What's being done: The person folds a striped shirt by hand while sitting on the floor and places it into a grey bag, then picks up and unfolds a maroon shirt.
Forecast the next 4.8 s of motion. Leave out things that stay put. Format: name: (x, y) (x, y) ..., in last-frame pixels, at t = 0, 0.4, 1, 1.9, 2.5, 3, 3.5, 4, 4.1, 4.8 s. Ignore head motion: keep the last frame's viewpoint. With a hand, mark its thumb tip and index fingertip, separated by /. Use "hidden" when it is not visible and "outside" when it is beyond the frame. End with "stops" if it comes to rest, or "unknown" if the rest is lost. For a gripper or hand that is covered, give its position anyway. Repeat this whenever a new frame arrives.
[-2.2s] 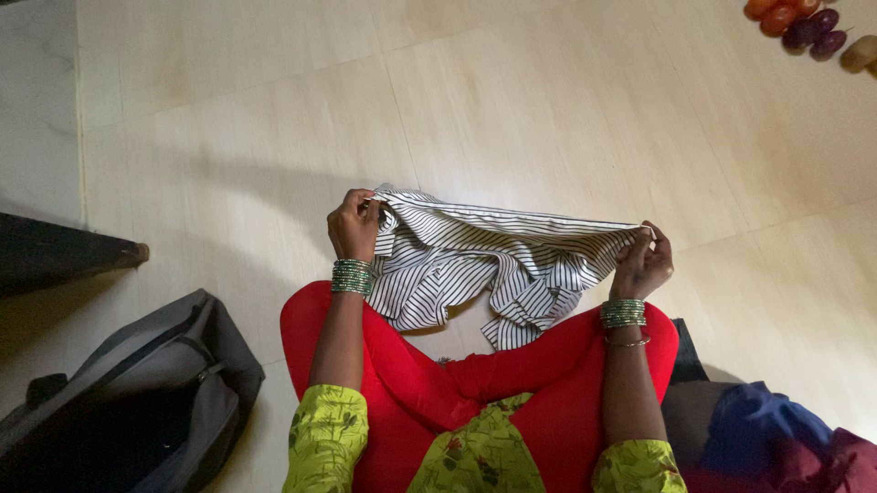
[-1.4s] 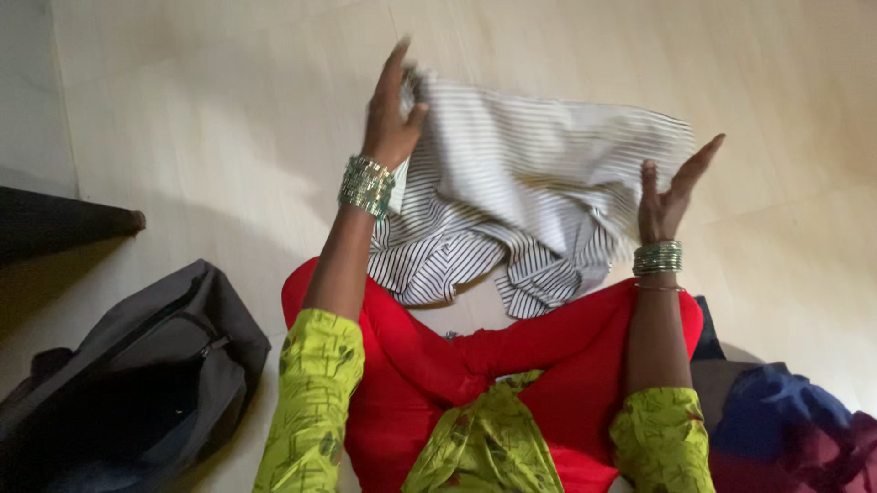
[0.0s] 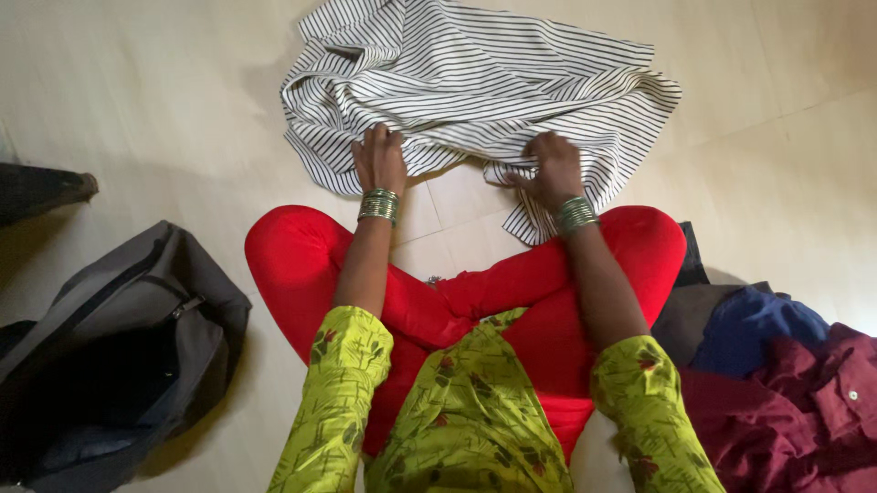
black and white striped shirt: (480, 93) (480, 94) (471, 96) (476, 118) (489, 100) (492, 88) (498, 94) (486, 93) (484, 94) (482, 83)
left hand: (402, 148)/(402, 133) (355, 131)/(361, 113) (337, 134)/(338, 118) (347, 144)/(346, 133) (356, 132)/(354, 123) (359, 122)/(358, 108) (357, 125)/(356, 111) (376, 125)/(367, 106) (376, 122)/(366, 111) (376, 110)/(365, 117)
right hand: (509, 174)/(527, 156) (560, 161)/(551, 151) (626, 157)/(649, 148) (575, 182)/(577, 172) (576, 194)/(579, 190) (667, 180)/(678, 174) (697, 172)/(707, 177) (656, 169)/(667, 163) (658, 170)/(666, 162) (668, 163)/(675, 159)

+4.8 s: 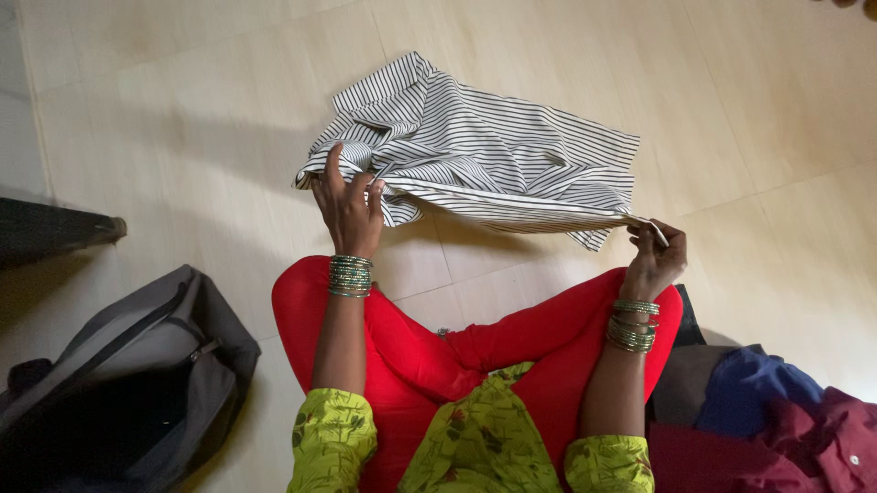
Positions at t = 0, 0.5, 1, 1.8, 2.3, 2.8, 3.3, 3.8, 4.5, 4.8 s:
right hand: (647, 226)/(653, 222) (648, 222)/(654, 219) (646, 221)/(653, 215) (639, 217)/(644, 212) (637, 214)/(641, 210) (636, 216)/(641, 212) (635, 225)/(639, 221) (636, 227)/(640, 221) (623, 227)/(627, 223) (619, 228)/(624, 223)

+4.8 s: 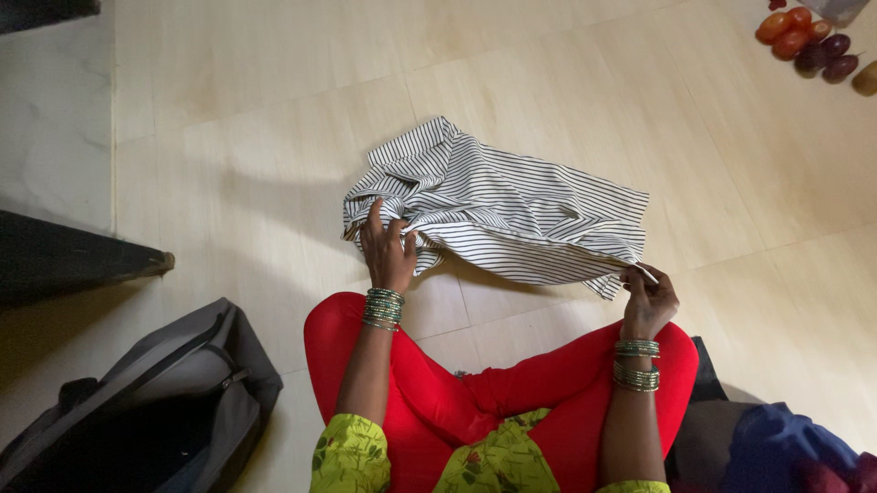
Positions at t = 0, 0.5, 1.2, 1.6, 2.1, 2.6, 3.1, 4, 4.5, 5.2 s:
black and white striped shirt: (496, 211) (496, 211) (497, 209) (496, 206) (496, 197) (420, 208) (474, 192) (478, 236) (462, 249) (435, 309)
left hand: (413, 233)/(403, 226) (413, 235)/(402, 228) (413, 235)/(403, 227) (408, 231)/(396, 226) (340, 200)/(327, 190) (132, 119)/(96, 101) (369, 70)/(374, 40) (437, 285)/(426, 259) (444, 321)/(437, 292) (457, 373)/(450, 355)
right hand: (635, 268)/(639, 264) (634, 270)/(638, 266) (637, 271)/(642, 266) (647, 272)/(653, 267) (753, 277)/(762, 272) (857, 245)/outside (628, 131)/(658, 96) (563, 263)/(568, 251) (495, 320)/(503, 290) outside

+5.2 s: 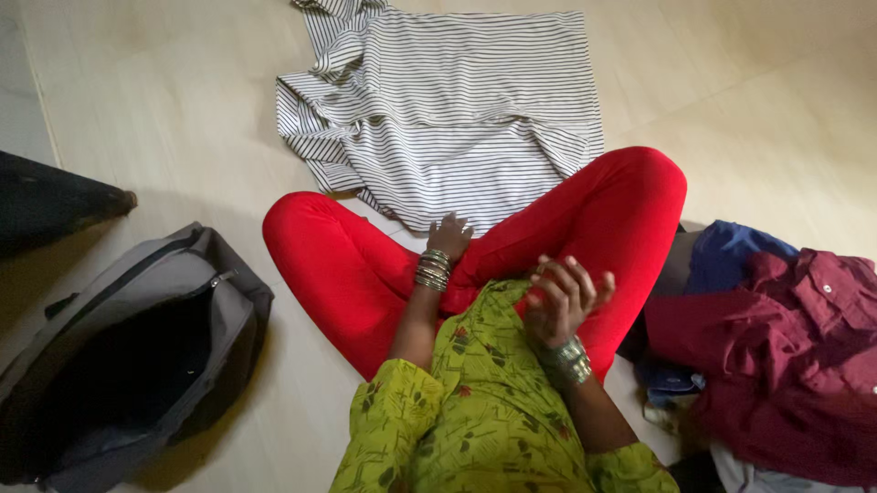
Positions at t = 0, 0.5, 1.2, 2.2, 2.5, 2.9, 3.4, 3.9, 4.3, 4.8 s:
black and white striped shirt: (459, 116) (459, 116) (472, 101) (486, 87) (485, 91) (483, 97) (477, 100) (479, 97) (476, 98) (471, 90)
left hand: (472, 230)/(463, 217) (457, 221)/(441, 237) (375, 182)/(359, 209) (337, 166)/(320, 162) (397, 136)/(388, 116) (372, 121)/(354, 107) (363, 122)/(342, 104) (363, 116)/(340, 97) (365, 109)/(341, 91) (404, 104)/(394, 89)
right hand: (529, 285)/(536, 273) (717, 312)/(670, 288) (563, 199)/(562, 204) (601, 150)/(617, 153) (617, 136)/(620, 130) (617, 114)/(627, 102) (615, 96)/(626, 85) (617, 103)/(628, 111) (617, 128)/(626, 131) (585, 100)/(603, 83)

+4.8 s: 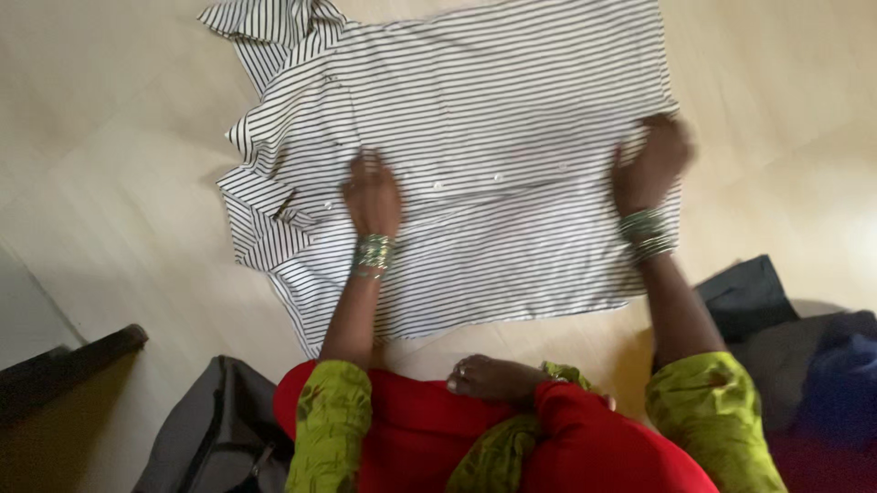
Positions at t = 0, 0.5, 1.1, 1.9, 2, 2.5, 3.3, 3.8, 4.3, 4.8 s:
black and white striped shirt: (463, 171) (442, 174) (427, 170) (428, 156) (427, 154) (437, 159) (447, 157) (450, 170) (446, 187) (443, 179)
left hand: (391, 175)/(378, 156) (345, 129)/(316, 97) (221, 54)/(187, 47) (302, 126)/(273, 100) (281, 127)/(243, 102) (345, 112)/(327, 76) (354, 81)/(325, 53) (421, 97)/(401, 57) (383, 134)/(348, 110) (382, 237)/(361, 211)
right hand: (620, 145)/(643, 122) (549, 167)/(579, 122) (559, 141)/(582, 110) (565, 133)/(582, 104) (565, 132)/(583, 103) (500, 119)/(503, 81) (596, 43)/(654, 17) (525, 63)/(553, 18) (604, 106)/(651, 76) (514, 232)/(547, 195)

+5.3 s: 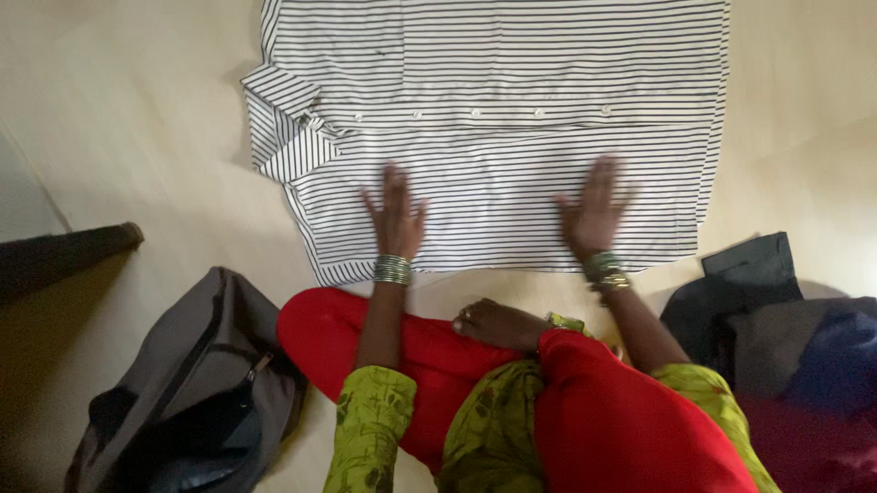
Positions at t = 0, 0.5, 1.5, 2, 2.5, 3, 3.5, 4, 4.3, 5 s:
black and white striped shirt: (491, 116) (480, 128) (483, 145) (459, 142) (455, 139) (473, 124) (474, 118) (482, 120) (477, 123) (463, 114)
left hand: (425, 199)/(403, 169) (323, 200)/(292, 193) (305, 235)/(306, 252) (284, 265)/(285, 264) (295, 288)/(242, 266) (271, 167)/(273, 152) (316, 197)/(300, 219) (290, 128)/(305, 127) (282, 136)/(295, 131) (242, 252)/(257, 263)
right hand: (556, 192)/(600, 158) (611, 194)/(657, 166) (671, 213)/(683, 222) (632, 271)/(648, 269) (642, 251)/(658, 229) (693, 170)/(685, 170) (680, 164)/(708, 144) (634, 180)/(647, 157) (637, 179)/(642, 162) (614, 185)/(616, 177)

